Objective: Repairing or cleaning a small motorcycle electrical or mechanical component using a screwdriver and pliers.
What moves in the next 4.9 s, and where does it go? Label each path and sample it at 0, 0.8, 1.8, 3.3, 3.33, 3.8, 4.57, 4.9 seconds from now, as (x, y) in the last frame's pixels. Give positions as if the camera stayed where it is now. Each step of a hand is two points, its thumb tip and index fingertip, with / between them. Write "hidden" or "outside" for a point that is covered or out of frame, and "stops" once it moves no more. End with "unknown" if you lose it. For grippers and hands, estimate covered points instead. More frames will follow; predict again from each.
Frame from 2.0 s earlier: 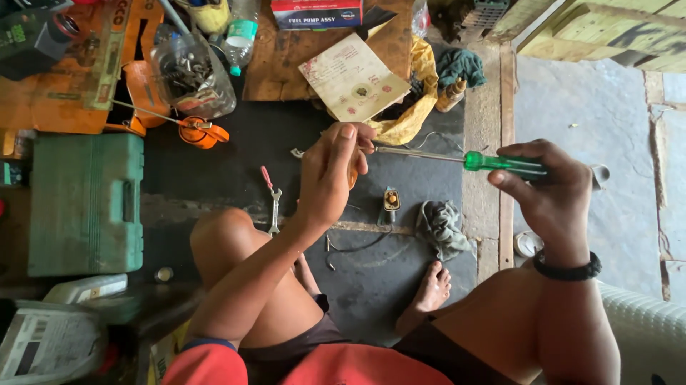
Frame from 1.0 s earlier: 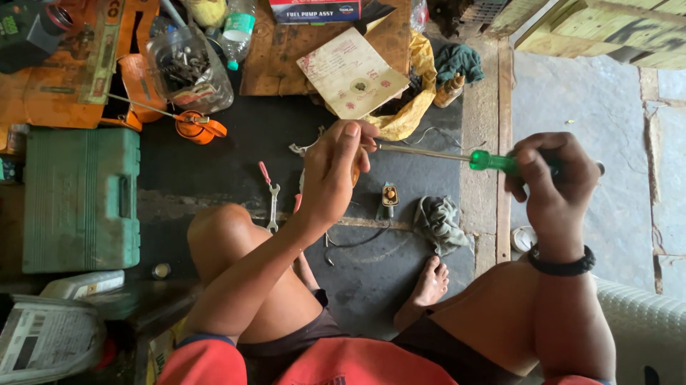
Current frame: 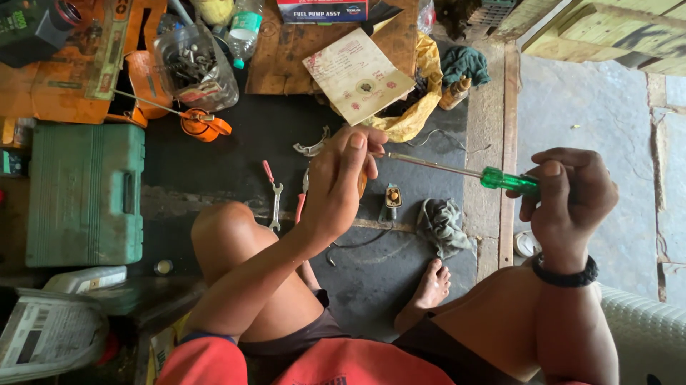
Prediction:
green-handled screwdriver: (490, 178) (489, 168) (484, 158) (475, 170) stops
right hand: (554, 160)/(542, 166) (551, 150)/(533, 157) (530, 161)/(528, 163) (493, 188)/(515, 166) (489, 189)/(520, 165) (489, 190)/(512, 169) (518, 167)/(521, 167) (503, 179)/(521, 172)

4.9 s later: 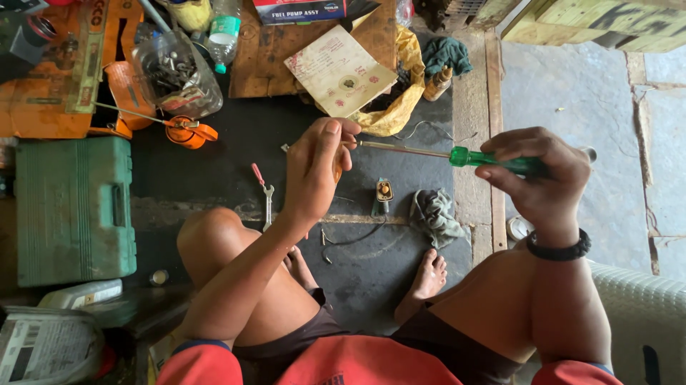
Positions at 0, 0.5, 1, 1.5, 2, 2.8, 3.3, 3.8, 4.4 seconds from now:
right hand: (482, 163)/(500, 155) (485, 155)/(497, 149) (492, 147)/(497, 150) (480, 158)/(500, 151) (467, 169)/(493, 146) (465, 163)/(483, 147) (462, 172)/(478, 149) (479, 165)/(493, 155) (496, 159)/(511, 146)

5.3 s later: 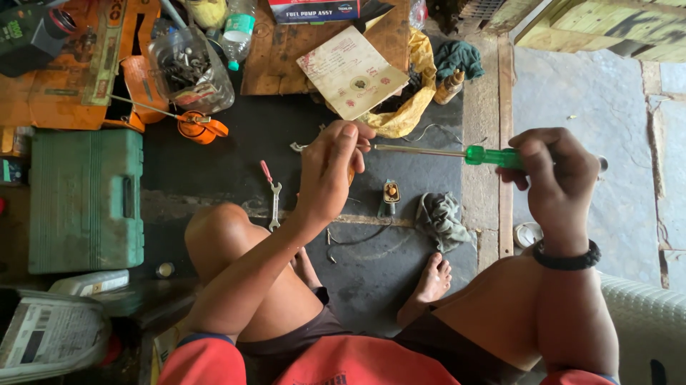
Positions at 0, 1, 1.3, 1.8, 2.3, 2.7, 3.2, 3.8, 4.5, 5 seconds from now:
right hand: (531, 141)/(519, 147) (502, 161)/(519, 145) (538, 146)/(519, 150) (527, 150)/(510, 154) (506, 161)/(517, 150) (496, 166)/(515, 162) (498, 163)/(510, 157) (492, 172)/(500, 164) (486, 177)/(504, 172) (516, 146)/(485, 159)

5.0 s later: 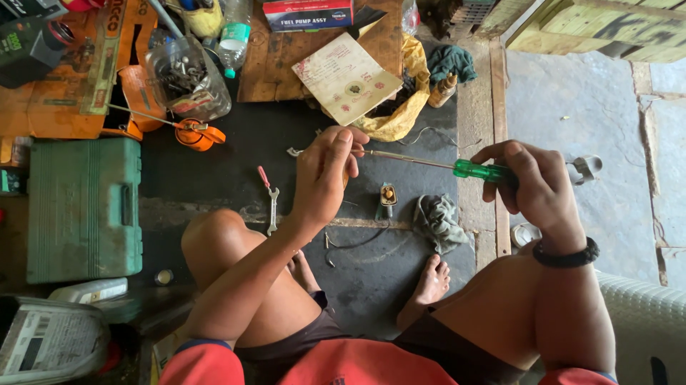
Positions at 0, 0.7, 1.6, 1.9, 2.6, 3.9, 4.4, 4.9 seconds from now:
right hand: (507, 147)/(478, 160) (470, 184)/(497, 156) (467, 167)/(480, 160) (464, 181)/(474, 166) (460, 176)/(481, 170) (456, 189)/(475, 161) (458, 186)/(467, 164) (460, 181)/(475, 163)

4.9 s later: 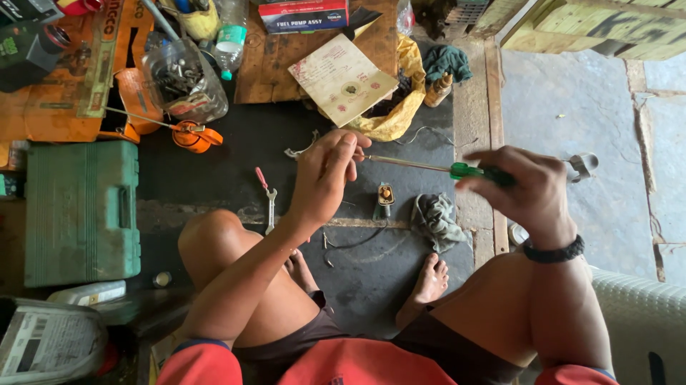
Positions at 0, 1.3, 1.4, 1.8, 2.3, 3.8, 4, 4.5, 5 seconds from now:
green-handled screwdriver: (458, 170) (451, 172) (455, 171) (448, 177) (439, 185) (442, 178) (444, 170) (442, 178) (441, 177)
small orange and metal component: (348, 171) (343, 169) (343, 169) (333, 163) (328, 166) (328, 154) (325, 154) (329, 161) (329, 162)
right hand: (456, 181)/(471, 163) (450, 177)/(462, 172) (453, 173)/(462, 172) (446, 185)/(452, 173) (447, 189)/(442, 189) (464, 182)/(457, 170) (467, 180)/(461, 166) (454, 186)/(438, 168) (447, 187)/(437, 168)

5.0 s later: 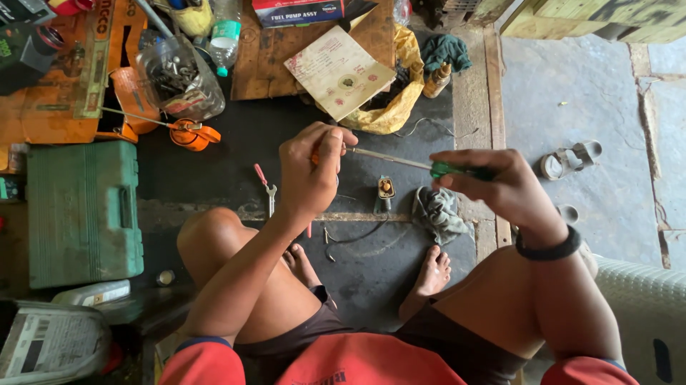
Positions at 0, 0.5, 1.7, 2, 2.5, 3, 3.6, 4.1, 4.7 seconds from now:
green-handled screwdriver: (439, 169) (440, 163) (439, 164) (439, 165) (440, 165) (440, 154) (448, 155) stops
small orange and metal component: (325, 156) (331, 155) (333, 156) (335, 148) (335, 151) (333, 150) (336, 153) stops
left hand: (336, 129)/(352, 142) (329, 126)/(351, 133) (329, 126)/(354, 131) (325, 123)/(347, 122) (331, 124)/(344, 141) (326, 123)/(341, 141) (330, 127)/(345, 145) stops
right hand: (446, 179)/(435, 160) (439, 177)/(441, 155) (435, 176)/(444, 162) (465, 164)/(456, 157) (470, 155)/(453, 159) (504, 132)/(461, 150) (482, 156)/(475, 148) (488, 150)/(485, 146) (510, 134)/(488, 144)

